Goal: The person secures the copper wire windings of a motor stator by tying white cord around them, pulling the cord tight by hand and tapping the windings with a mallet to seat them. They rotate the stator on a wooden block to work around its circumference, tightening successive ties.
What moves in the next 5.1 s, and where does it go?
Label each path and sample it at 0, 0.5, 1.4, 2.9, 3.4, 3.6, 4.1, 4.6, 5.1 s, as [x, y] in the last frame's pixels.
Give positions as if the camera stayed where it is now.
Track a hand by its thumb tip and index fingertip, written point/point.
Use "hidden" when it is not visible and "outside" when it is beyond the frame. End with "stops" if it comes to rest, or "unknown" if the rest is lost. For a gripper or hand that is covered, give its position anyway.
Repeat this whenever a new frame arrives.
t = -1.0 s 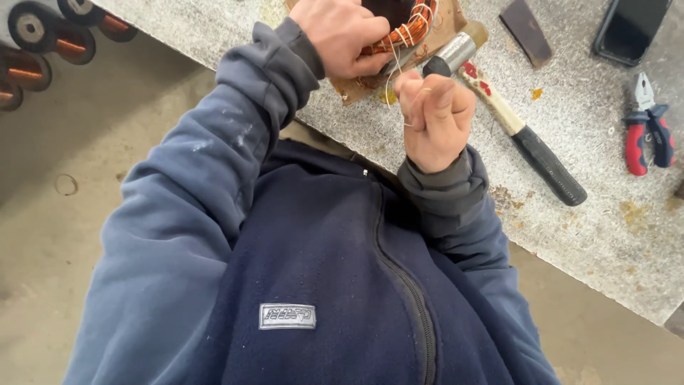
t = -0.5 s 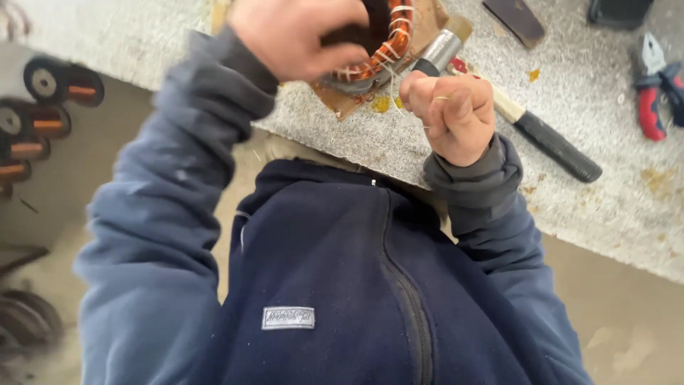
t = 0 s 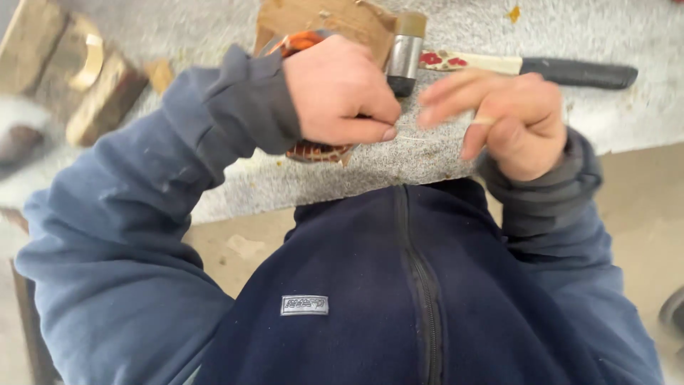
motor stator with copper windings: [312, 98] [312, 98] [297, 88] [301, 80] [302, 77] [301, 77] [301, 76] [303, 81] [300, 90]
soft-faced mallet: [476, 64] [458, 62] [391, 116] [384, 111] [385, 99] [383, 97] [376, 118] [412, 145] [413, 167]
white tying cord: [411, 136] [378, 43] outside outside outside outside outside outside outside
left hand: [389, 138]/[364, 124] [354, 40]/[323, 55] [326, 59]/[306, 64] [324, 54]/[302, 62] [328, 49]/[302, 57] [330, 48]/[304, 57] [331, 49]/[308, 57] [332, 55]/[299, 59] [316, 55]/[283, 58]
right hand: [499, 131]/[466, 155] [471, 73]/[486, 54] [391, 154]/[412, 97] [391, 151]/[406, 92] [394, 137]/[406, 73] [390, 134]/[400, 68] [380, 159]/[398, 98] [402, 178]/[430, 131] [401, 196]/[429, 155]

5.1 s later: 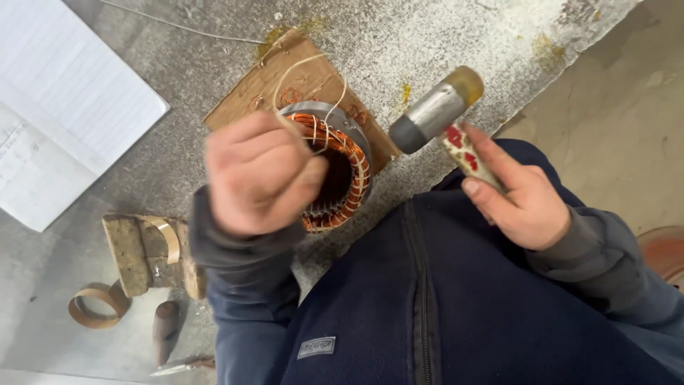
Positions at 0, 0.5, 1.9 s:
soft-faced mallet: [462, 148] [474, 133] [389, 85]
white tying cord: [305, 60] [250, 71] [223, 109]
left hand: [319, 155]/[295, 175] [228, 171]/[262, 177] [241, 202]/[278, 196]
right hand: [470, 185]/[470, 127] [483, 170]/[481, 114] [431, 112]/[395, 61]

